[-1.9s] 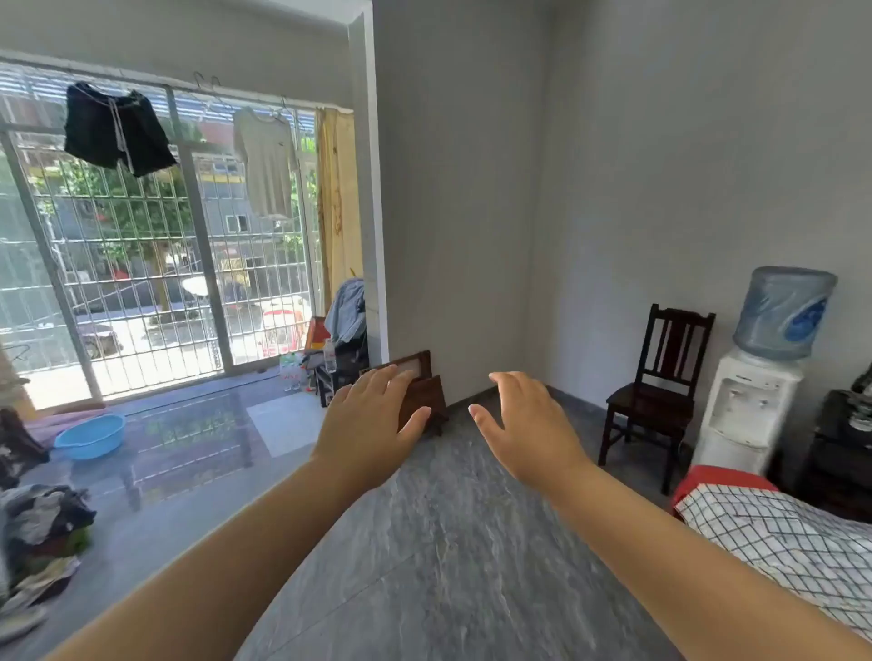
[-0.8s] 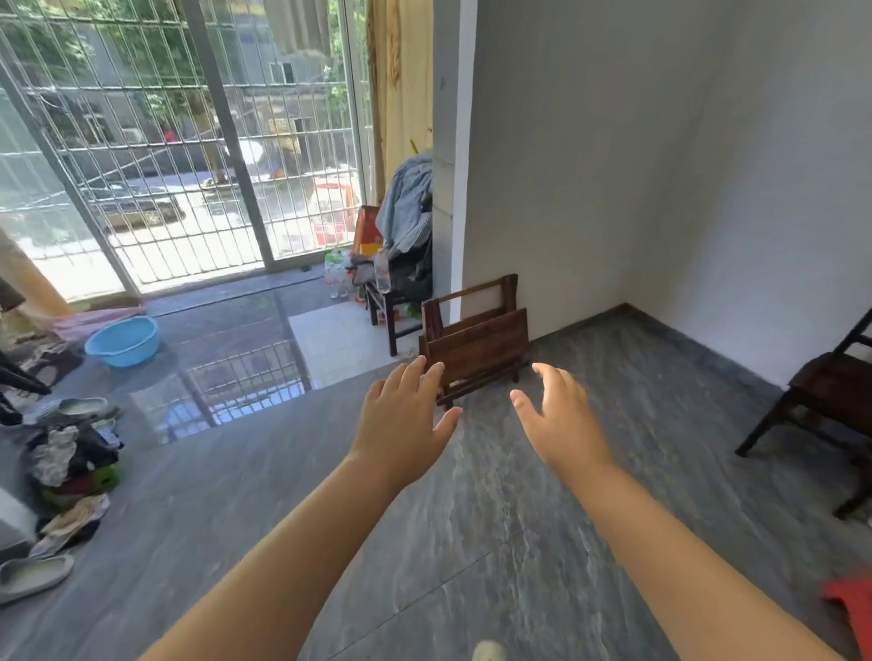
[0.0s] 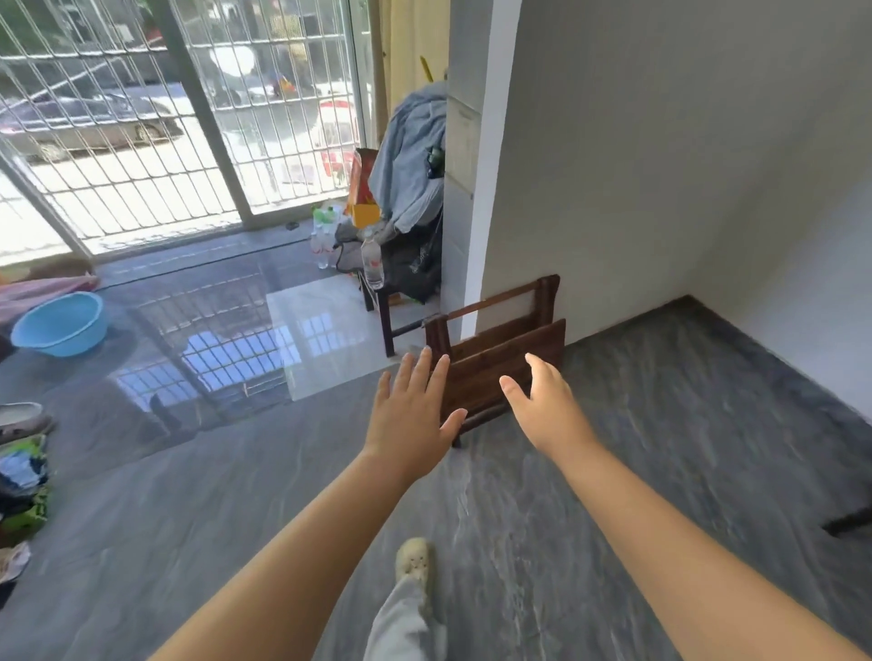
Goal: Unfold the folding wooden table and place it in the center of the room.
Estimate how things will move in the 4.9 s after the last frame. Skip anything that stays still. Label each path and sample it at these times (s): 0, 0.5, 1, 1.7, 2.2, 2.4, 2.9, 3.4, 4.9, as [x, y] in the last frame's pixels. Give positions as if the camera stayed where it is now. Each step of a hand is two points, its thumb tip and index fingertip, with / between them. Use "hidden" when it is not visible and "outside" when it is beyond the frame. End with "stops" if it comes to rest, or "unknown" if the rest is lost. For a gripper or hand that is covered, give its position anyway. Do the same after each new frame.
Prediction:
folding wooden table: [496, 360] [496, 360] [511, 344] [524, 344] [530, 385] [508, 412] [450, 531] outside outside
left hand: [467, 402]/[445, 348] [433, 313]/[422, 291] [434, 327]/[425, 311] [442, 341]/[439, 333] [460, 419]/[456, 409] [459, 483]/[450, 454] outside outside outside
right hand: [505, 373]/[527, 348] [461, 294]/[473, 295] [460, 308]/[458, 318] [462, 327]/[476, 331] [478, 394]/[485, 392] [468, 445]/[471, 441] [426, 650]/[437, 611] outside outside

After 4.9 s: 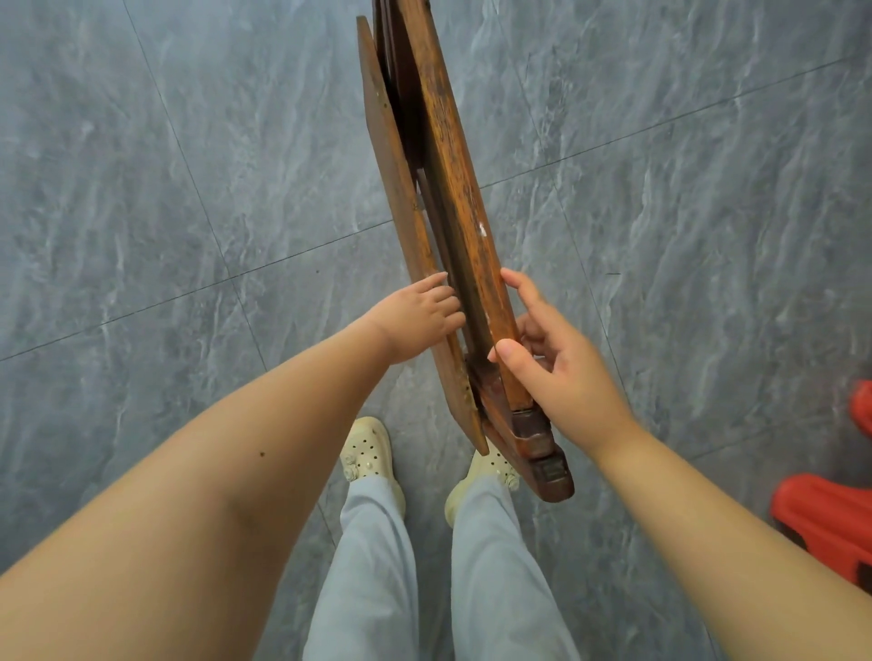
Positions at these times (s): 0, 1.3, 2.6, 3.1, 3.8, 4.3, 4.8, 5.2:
folding wooden table: [452, 225] [48, 314] outside [10, 353] [215, 247] [276, 240] [277, 242] [286, 247]
left hand: [436, 333]/[461, 315] [182, 427]/[123, 430] [102, 450]/[46, 473] [137, 442]/[81, 468] [330, 357]/[269, 373] [387, 352]/[380, 328] [380, 344]/[410, 311] [374, 346]/[415, 309]
right hand: [497, 339]/[502, 265] [335, 380]/[318, 322] [228, 345]/[238, 372] [258, 313]/[257, 348] [349, 284]/[337, 328] [387, 270]/[381, 300] [407, 276]/[398, 298] [513, 349]/[463, 337]

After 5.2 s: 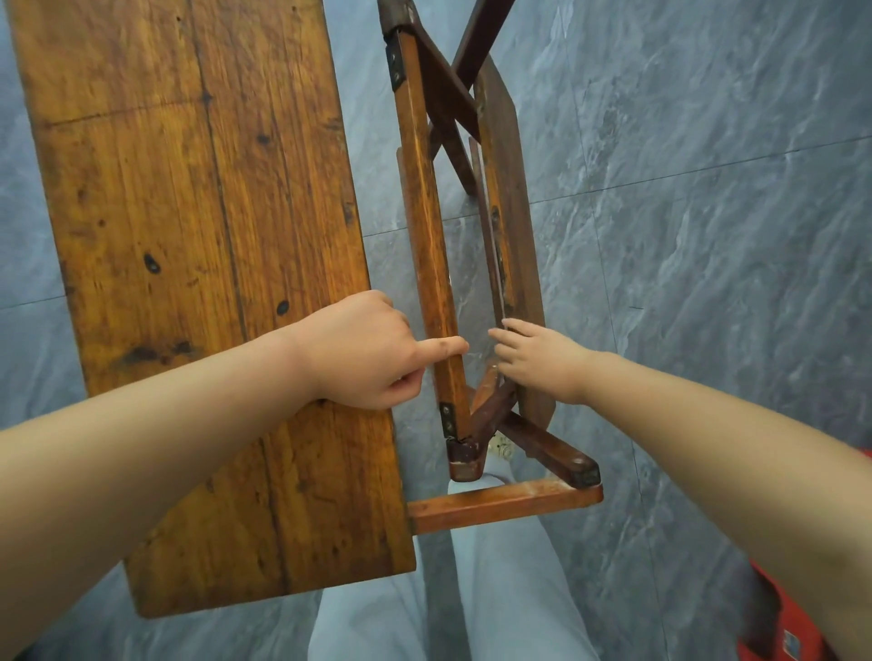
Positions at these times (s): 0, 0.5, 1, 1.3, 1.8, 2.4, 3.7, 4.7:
folding wooden table: [347, 252] [382, 252] [459, 246] [486, 249] [528, 235] [489, 230] [381, 251] [383, 271]
left hand: [421, 361]/[460, 332] [459, 356]/[406, 362] [486, 365]/[450, 360] [499, 371]/[462, 362] [523, 391]/[472, 359] [485, 355]/[421, 345] [404, 384]/[415, 332] [350, 416]/[246, 387]
right hand: [537, 375]/[491, 355] [560, 382]/[520, 364] [626, 417]/[598, 377] [615, 419]/[628, 386] [604, 472]/[587, 394] [554, 440]/[543, 377] [475, 404]/[433, 367] [531, 334]/[595, 255]

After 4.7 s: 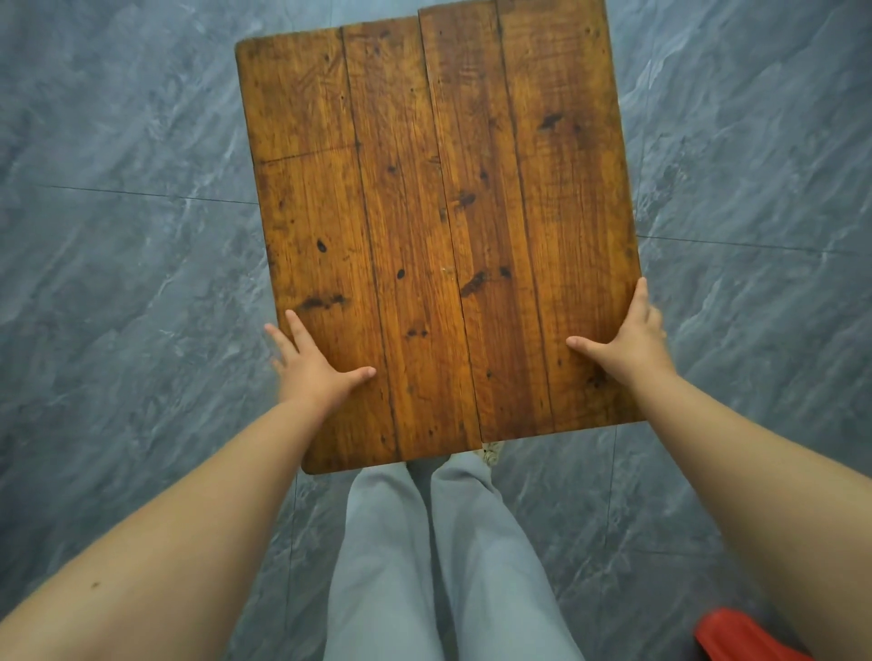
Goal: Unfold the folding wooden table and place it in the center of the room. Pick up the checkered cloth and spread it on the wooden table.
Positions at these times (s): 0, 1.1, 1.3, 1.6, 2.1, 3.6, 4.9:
folding wooden table: [447, 238] [460, 263] [462, 263] [593, 487] stops
left hand: [375, 367]/[284, 311] [350, 381]/[281, 302] [347, 384]/[288, 312] [424, 430]/[395, 336] unknown
right hand: [567, 337]/[647, 279] [547, 405]/[627, 374] [536, 419]/[597, 386] [603, 453]/[671, 404] unknown

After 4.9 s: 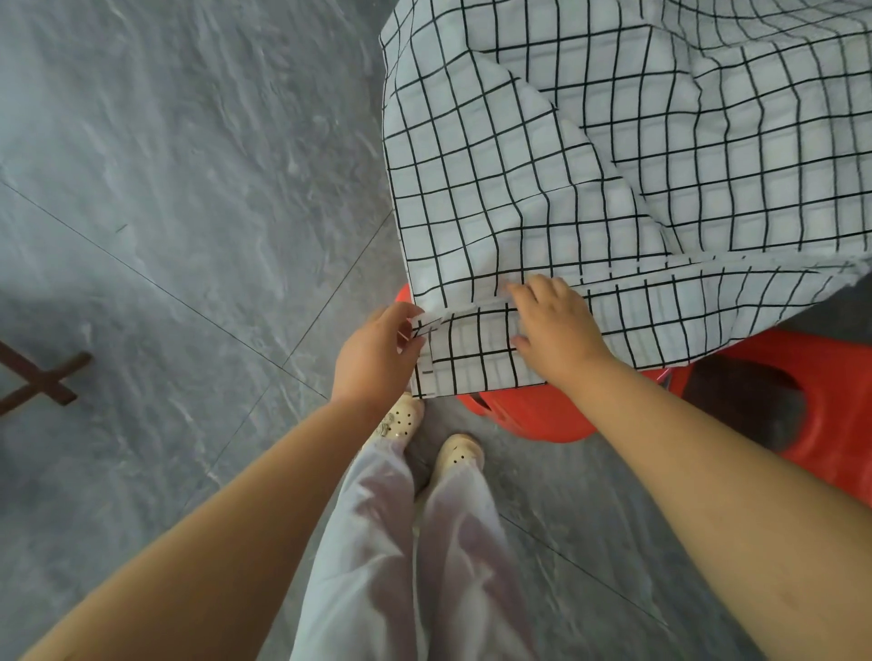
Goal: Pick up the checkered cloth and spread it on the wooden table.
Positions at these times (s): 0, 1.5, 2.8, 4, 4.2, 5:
white checkered cloth: [613, 164] [617, 217] [614, 232] [606, 205] [585, 210] [597, 215]
left hand: [420, 333]/[420, 312] [521, 462]/[534, 447] [550, 450]/[557, 412] [408, 379]/[437, 365] [369, 359]/[391, 348] [524, 364]/[525, 358]
right hand: [522, 336]/[510, 290] [666, 417]/[647, 393] [562, 444]/[562, 439] [510, 390]/[520, 358] [551, 387]/[559, 366] [678, 336]/[690, 322]

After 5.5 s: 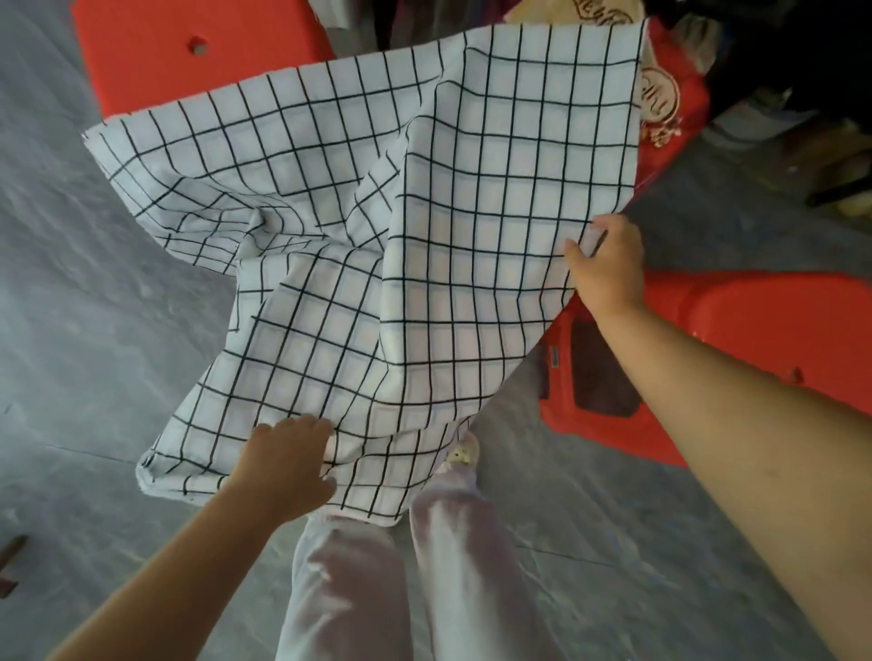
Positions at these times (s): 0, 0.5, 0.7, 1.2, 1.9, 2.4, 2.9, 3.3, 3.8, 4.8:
white checkered cloth: [381, 259] [384, 254] [383, 249] [409, 230] [473, 245] hidden hidden hidden hidden hidden
left hand: [341, 463]/[344, 423] [459, 326]/[453, 266] [456, 326]/[452, 267] [456, 306]/[446, 249] [701, 37]/[692, 41] unknown
right hand: [569, 239]/[594, 221] [599, 200]/[650, 187] [612, 197]/[643, 196] [605, 182]/[606, 192] [688, 173]/[692, 185] outside/[445, 587] unknown

